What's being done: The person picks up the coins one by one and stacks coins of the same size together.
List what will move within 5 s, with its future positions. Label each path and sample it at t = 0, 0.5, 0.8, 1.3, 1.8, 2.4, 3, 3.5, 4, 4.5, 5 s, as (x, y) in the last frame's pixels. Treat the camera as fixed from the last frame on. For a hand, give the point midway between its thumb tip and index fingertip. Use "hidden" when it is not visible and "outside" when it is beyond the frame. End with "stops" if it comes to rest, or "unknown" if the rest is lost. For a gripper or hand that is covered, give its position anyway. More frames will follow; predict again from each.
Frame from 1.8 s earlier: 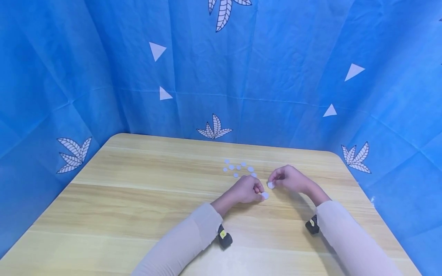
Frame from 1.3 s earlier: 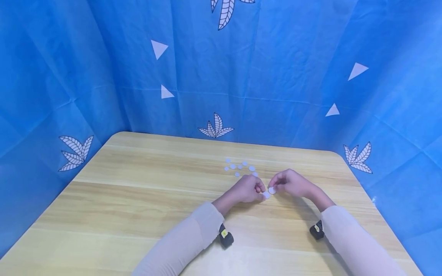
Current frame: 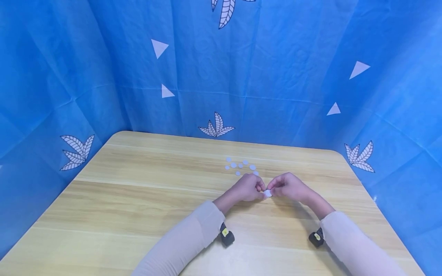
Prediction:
left hand: (263, 197) (263, 196) (263, 196) (263, 197) (263, 197) (263, 197) (263, 197) (263, 191) (254, 175) (239, 165) (232, 165)

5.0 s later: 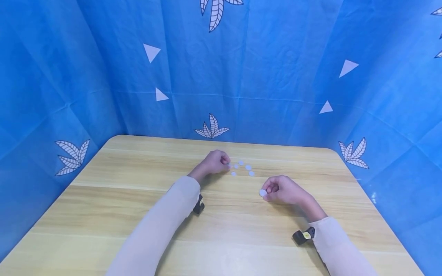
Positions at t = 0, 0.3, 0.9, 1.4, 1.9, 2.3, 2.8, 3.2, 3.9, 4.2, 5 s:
large silver coin: (230, 166) (229, 165) (229, 165) (230, 166) (229, 166) (229, 164) (230, 163) (234, 165) (240, 175) (246, 178) (258, 188)
left hand: (227, 166) (226, 167) (227, 167) (226, 168) (225, 166) (226, 163) (226, 162) (229, 164) (236, 173) (242, 177) (254, 187)

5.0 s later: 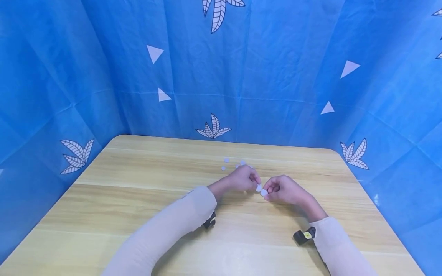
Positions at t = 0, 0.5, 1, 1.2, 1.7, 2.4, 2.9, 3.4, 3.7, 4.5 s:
left hand: (255, 187) (257, 190) (259, 191) (259, 191) (257, 190) (259, 194) (258, 194) (252, 178) (246, 171) (247, 166)

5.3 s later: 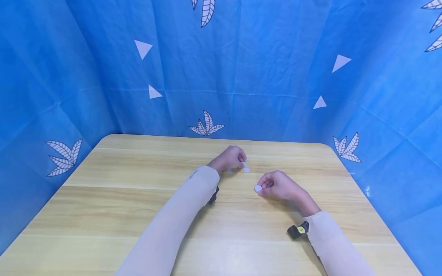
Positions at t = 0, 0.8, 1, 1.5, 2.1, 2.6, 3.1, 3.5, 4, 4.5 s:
large silver coin: (244, 164) (245, 165) (245, 165) (245, 163) (246, 164) (243, 163) (244, 169) (246, 177) (252, 184) (256, 187)
left hand: (242, 164) (241, 166) (241, 165) (242, 165) (243, 164) (240, 161) (241, 167) (244, 176) (249, 183) (253, 186)

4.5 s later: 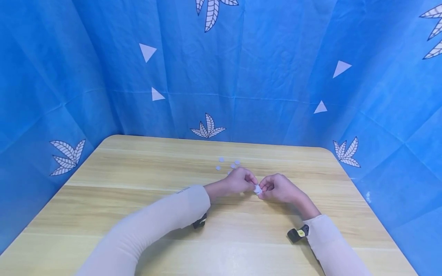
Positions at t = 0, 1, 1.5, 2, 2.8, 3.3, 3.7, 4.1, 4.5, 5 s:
left hand: (253, 188) (255, 189) (253, 193) (254, 193) (250, 184) (233, 165) (222, 158) (218, 155) stops

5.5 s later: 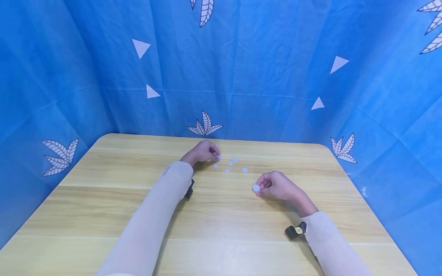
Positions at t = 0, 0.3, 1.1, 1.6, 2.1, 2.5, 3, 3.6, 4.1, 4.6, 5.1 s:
silver coin: (218, 157) (218, 158) (212, 161) (207, 162) (203, 167) (203, 170) (204, 172) (205, 174) (209, 178) (214, 182) (221, 185)
left hand: (217, 157) (217, 158) (210, 161) (205, 164) (201, 168) (201, 171) (201, 174) (203, 176) (206, 179) (211, 183) (218, 186)

